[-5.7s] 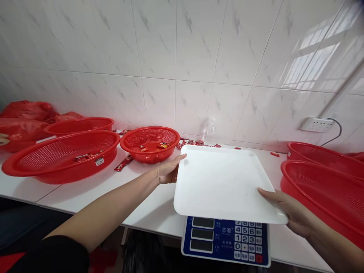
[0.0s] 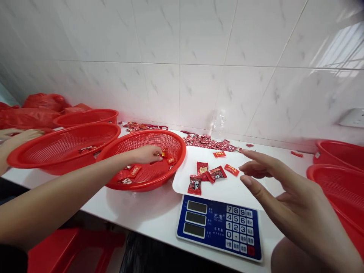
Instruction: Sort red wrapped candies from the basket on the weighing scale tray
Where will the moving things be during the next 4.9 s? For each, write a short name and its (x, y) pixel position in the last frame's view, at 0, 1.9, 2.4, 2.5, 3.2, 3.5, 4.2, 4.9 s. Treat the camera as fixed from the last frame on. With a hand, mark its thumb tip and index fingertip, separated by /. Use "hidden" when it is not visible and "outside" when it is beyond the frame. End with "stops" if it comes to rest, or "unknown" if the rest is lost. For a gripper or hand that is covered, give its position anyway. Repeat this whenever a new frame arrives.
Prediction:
handful of red wrapped candies: hidden (221, 176) (221, 176) (221, 176) (221, 176) (221, 176) (221, 176) (223, 159)
small bunch of red wrapped candies: (195, 185) (195, 185) (195, 185) (195, 185) (195, 185) (195, 185) (195, 185) (202, 173)

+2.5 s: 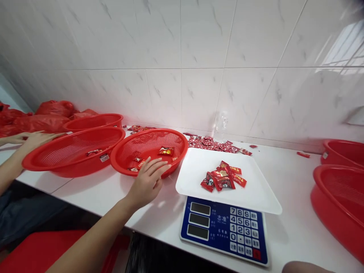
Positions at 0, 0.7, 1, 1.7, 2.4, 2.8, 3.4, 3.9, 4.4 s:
handful of red wrapped candies: (224, 177) (224, 177) (224, 177) (224, 177) (225, 159) (235, 155) (325, 165) hidden hidden
small bunch of red wrapped candies: (209, 181) (209, 181) (209, 181) (209, 181) (205, 173) (206, 175) (208, 172) (210, 173) (204, 173)
left hand: (160, 176)/(172, 167) (255, 272)/(269, 258) (237, 234)/(256, 221) (213, 183)/(217, 177) (213, 178)/(215, 171) (214, 180)/(216, 172) (211, 175)/(217, 172) (212, 176)/(217, 172) (211, 181)/(212, 171)

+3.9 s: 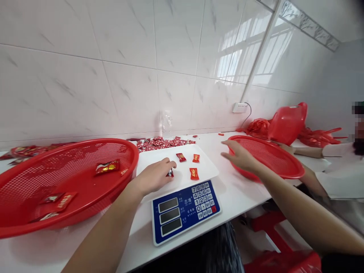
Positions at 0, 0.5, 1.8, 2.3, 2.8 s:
left hand: (172, 176)/(175, 171) (172, 181)/(170, 172) (207, 254)/(214, 224) (150, 223)/(131, 204) (146, 218)/(146, 203)
right hand: (222, 154)/(221, 144) (172, 172)/(171, 168) unknown

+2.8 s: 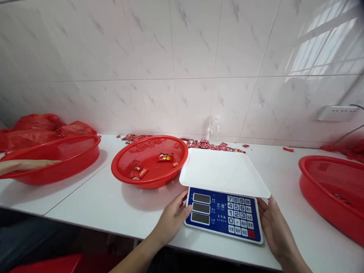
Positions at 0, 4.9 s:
white plastic tray: (221, 171) (214, 198)
left hand: (189, 202)/(190, 190) (152, 149)/(153, 148)

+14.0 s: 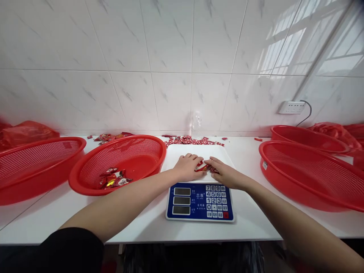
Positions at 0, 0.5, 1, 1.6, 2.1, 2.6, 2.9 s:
red plastic colander basket: (119, 165) (119, 165) (119, 165) (119, 165) (123, 170) (143, 132) (191, 115)
bunch of assorted red candy packets: (204, 167) (204, 157) (213, 158) (167, 195) (95, 223) (120, 239) (138, 241)
left hand: (207, 172)/(204, 162) (205, 161)/(202, 156) (218, 148)/(219, 149) (175, 196)/(177, 176) (77, 227)/(104, 208) (107, 225)/(126, 210) (99, 251)/(118, 247)
right hand: (213, 173)/(205, 161) (207, 152)/(204, 150) (219, 147)/(213, 142) (174, 213)/(176, 177) (136, 193)/(128, 177) (155, 147)/(157, 148) (199, 122)/(213, 123)

